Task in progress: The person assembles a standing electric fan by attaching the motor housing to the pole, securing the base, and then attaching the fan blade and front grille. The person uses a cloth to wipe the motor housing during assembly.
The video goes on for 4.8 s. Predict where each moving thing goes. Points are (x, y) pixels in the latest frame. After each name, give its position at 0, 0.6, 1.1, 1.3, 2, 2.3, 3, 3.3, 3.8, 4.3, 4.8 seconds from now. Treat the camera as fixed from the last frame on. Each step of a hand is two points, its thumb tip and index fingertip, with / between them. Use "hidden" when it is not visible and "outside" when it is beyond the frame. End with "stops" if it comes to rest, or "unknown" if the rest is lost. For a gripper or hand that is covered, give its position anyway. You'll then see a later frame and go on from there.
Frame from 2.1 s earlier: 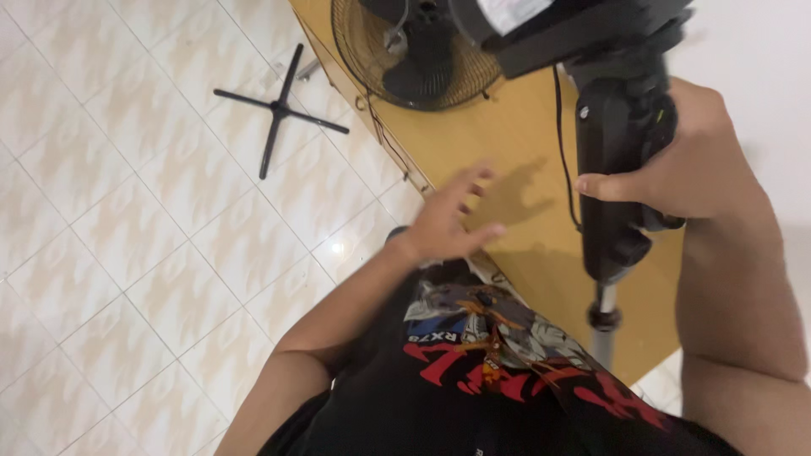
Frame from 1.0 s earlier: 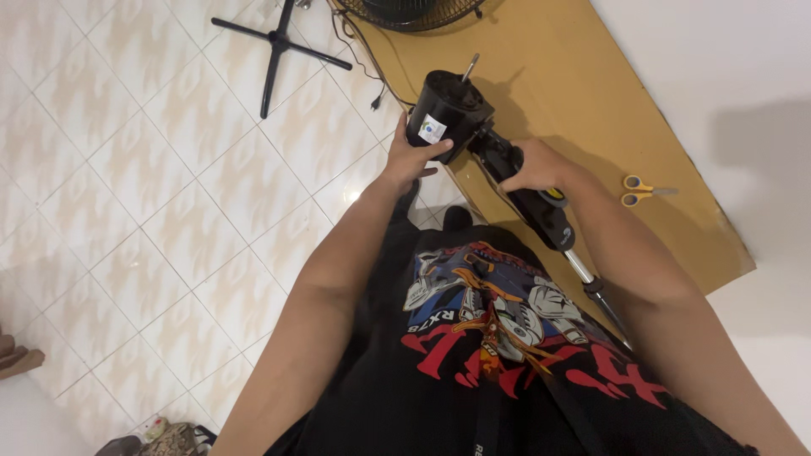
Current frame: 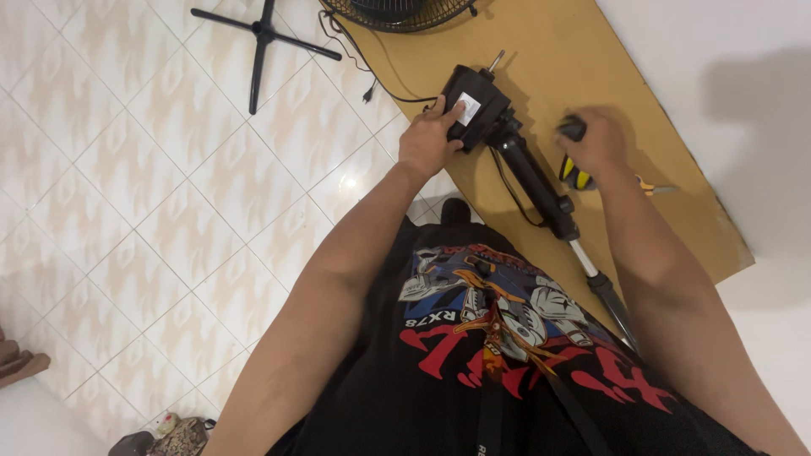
black fan motor housing with pole: (511, 147) (510, 152) (505, 151) (505, 150) (505, 149) (514, 149) (508, 156) (501, 145) (478, 138) (473, 139) (478, 130)
gray and yellow cloth: (575, 155) (612, 148) stops
left hand: (459, 148)/(463, 102) (457, 149)/(460, 101) (458, 150)/(458, 104) (457, 153)/(458, 105) (460, 151)/(461, 105) (461, 150)/(451, 89) (464, 135)/(424, 85) (465, 139)/(427, 85) (467, 141)/(429, 84) (455, 126)/(445, 84) (464, 108)/(459, 97)
right hand: (556, 143)/(570, 114) (515, 130)/(515, 122) (509, 123)/(515, 125) (512, 132)/(519, 130) (515, 125)/(519, 127) (503, 167)/(512, 155) (506, 175)/(527, 145) (484, 144)/(496, 118) (457, 109)/(464, 96) (459, 116)/(458, 103) (467, 111)/(466, 93)

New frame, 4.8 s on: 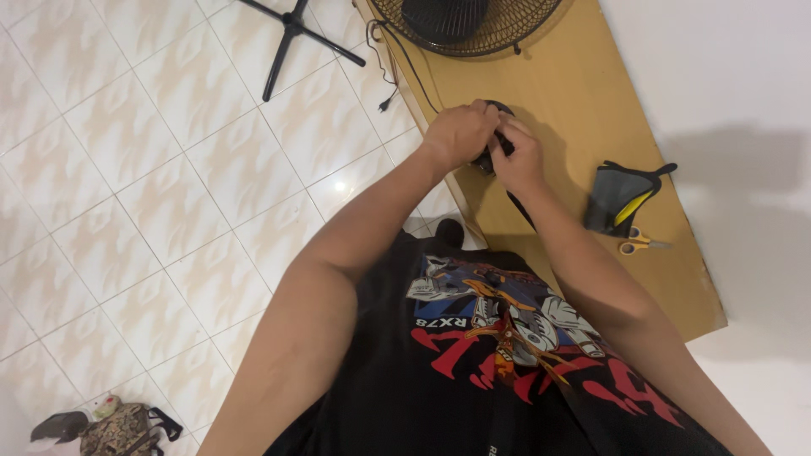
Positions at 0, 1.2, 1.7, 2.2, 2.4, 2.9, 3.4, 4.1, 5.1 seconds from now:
black fan motor housing with pole: (498, 155) (497, 155) (500, 155) (500, 164) (498, 163) (508, 181) (511, 185) (513, 183) (509, 190)
left hand: (488, 132)/(485, 121) (488, 139)/(484, 136) (501, 126)/(479, 135) (461, 147)/(456, 140) (467, 140)/(454, 146) (461, 135)/(452, 128) (457, 123)/(451, 120) (467, 117)/(455, 121) (468, 129)/(458, 127)
right hand: (491, 135)/(493, 118) (492, 139)/(496, 120) (491, 139)/(497, 118) (497, 156)/(508, 140) (494, 149)/(505, 143) (492, 146)/(505, 123) (492, 151)/(505, 125) (501, 123)/(507, 121) (487, 137)/(508, 145)

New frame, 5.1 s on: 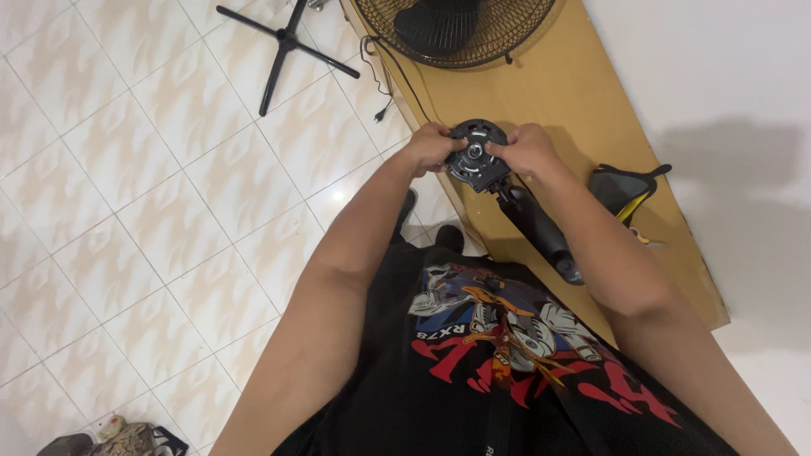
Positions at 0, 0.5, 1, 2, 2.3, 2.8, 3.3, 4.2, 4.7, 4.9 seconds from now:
black fan motor housing with pole: (511, 200) (517, 201) (516, 224) (513, 217) (508, 207) (502, 198) (494, 191) (501, 201) (520, 201) (527, 205)
left hand: (466, 142)/(457, 139) (468, 176)/(453, 148) (453, 206)/(440, 165) (479, 204)/(478, 167) (477, 187)/(492, 156) (478, 185)/(493, 153) (476, 182)/(491, 152) (475, 177)/(491, 146) (490, 224)/(482, 213) (515, 226)/(500, 211)
right hand: (486, 148)/(507, 155) (509, 197)/(518, 193) (520, 253)/(529, 238) (506, 233)/(528, 207) (505, 216)/(509, 205) (505, 217)/(507, 213) (497, 207)/(506, 203) (489, 214)/(512, 197) (510, 200)/(511, 194) (538, 176)/(514, 195)

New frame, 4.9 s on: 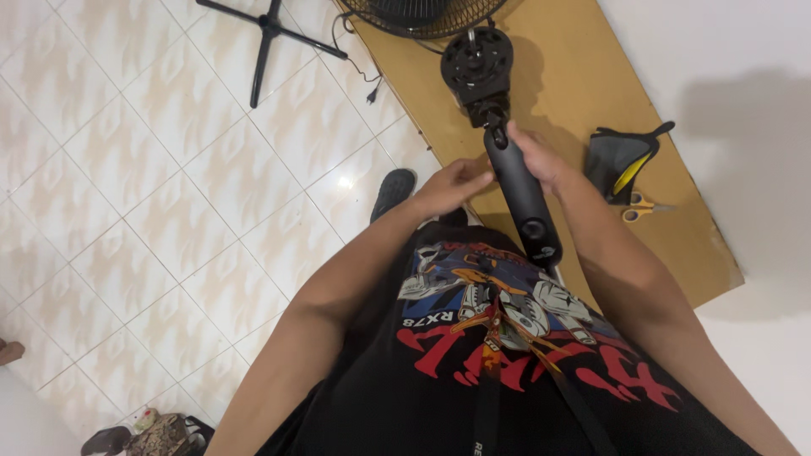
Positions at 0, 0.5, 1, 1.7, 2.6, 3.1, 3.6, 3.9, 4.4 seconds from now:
black fan motor housing with pole: (504, 155) (436, 140) (409, 141) (420, 146) stops
left hand: (491, 176)/(479, 164) (437, 122)/(439, 119) (401, 116)/(398, 113) (416, 119)/(411, 114) (408, 109)/(404, 107) (413, 110)/(409, 108) stops
right hand: (511, 121)/(492, 146) (458, 178)/(460, 162) (444, 198)/(456, 168) (447, 205)/(462, 177) (448, 205)/(464, 169) (450, 208)/(465, 169) (446, 201)/(470, 183) (450, 206)/(457, 176) (439, 196)/(473, 182)

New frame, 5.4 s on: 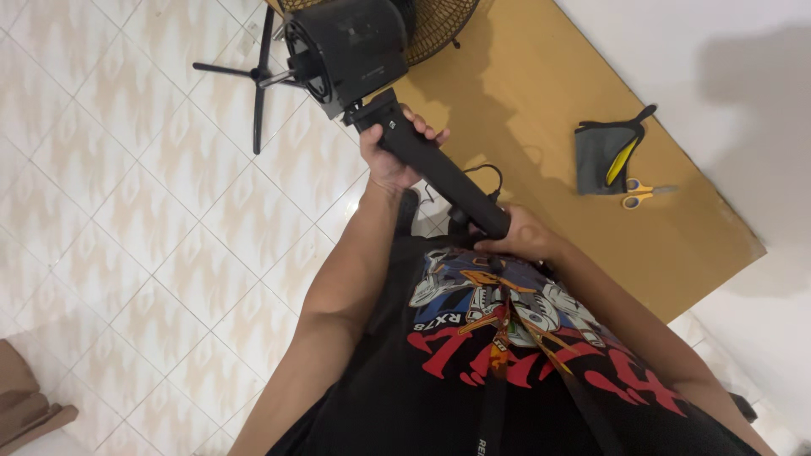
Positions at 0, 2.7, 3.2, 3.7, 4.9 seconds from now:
black fan motor housing with pole: (416, 152) (340, 163) (353, 165) (412, 172) (472, 168)
black power cord with plug: (488, 168) hidden hidden (652, 171) (596, 165)
left hand: (375, 126)/(408, 117) (293, 116)/(299, 126) (313, 118)/(318, 124) (394, 133)/(382, 128) (475, 130)/(440, 124)

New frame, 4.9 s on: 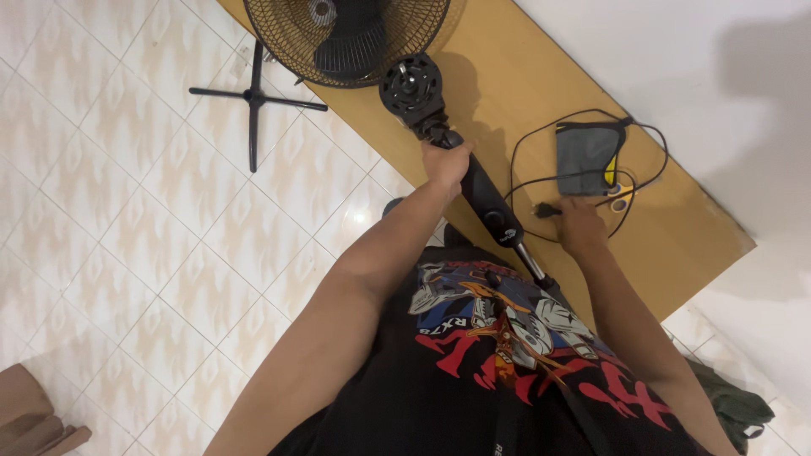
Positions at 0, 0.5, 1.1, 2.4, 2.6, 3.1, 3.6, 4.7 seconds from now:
black fan motor housing with pole: (471, 177) (468, 175) (476, 148) (455, 162) (441, 172) (441, 174) (438, 175) (454, 169)
black power cord with plug: (596, 171) (548, 175) (546, 211) stops
left hand: (472, 139)/(439, 135) (463, 167)/(444, 154) (466, 166)/(460, 150) (371, 119)/(414, 124) (382, 124)/(381, 128) (387, 125)/(368, 129) (402, 126)/(351, 118) (395, 127)/(382, 122)
right hand: (555, 219)/(556, 204) (542, 188)/(551, 178) (483, 208)/(510, 165) (479, 218)/(491, 174) (472, 226)/(481, 179) (471, 232)/(478, 182) (472, 233)/(478, 183) (483, 219)/(492, 168)

